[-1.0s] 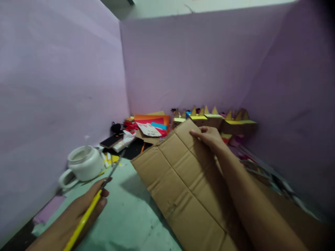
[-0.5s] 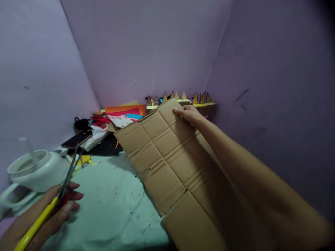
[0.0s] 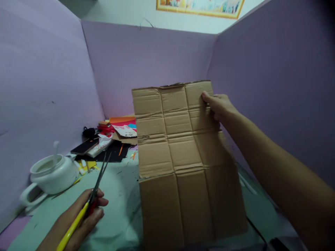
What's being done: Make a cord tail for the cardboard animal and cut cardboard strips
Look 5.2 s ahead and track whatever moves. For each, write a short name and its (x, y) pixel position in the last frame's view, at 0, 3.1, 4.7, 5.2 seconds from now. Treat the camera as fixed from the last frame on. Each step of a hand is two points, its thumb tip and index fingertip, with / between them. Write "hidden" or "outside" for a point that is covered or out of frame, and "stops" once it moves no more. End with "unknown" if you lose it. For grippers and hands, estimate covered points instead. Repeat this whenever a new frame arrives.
creased brown cardboard sheet: (186, 162) (157, 188) stops
right hand: (200, 93)/(200, 100) (147, 131)/(148, 135) stops

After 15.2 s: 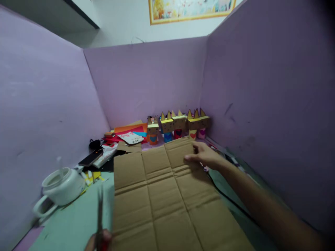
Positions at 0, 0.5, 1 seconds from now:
creased brown cardboard sheet: (169, 202) (165, 200) (162, 198)
right hand: (184, 158)/(181, 148) (176, 157)/(176, 155) (180, 223)/(173, 219)

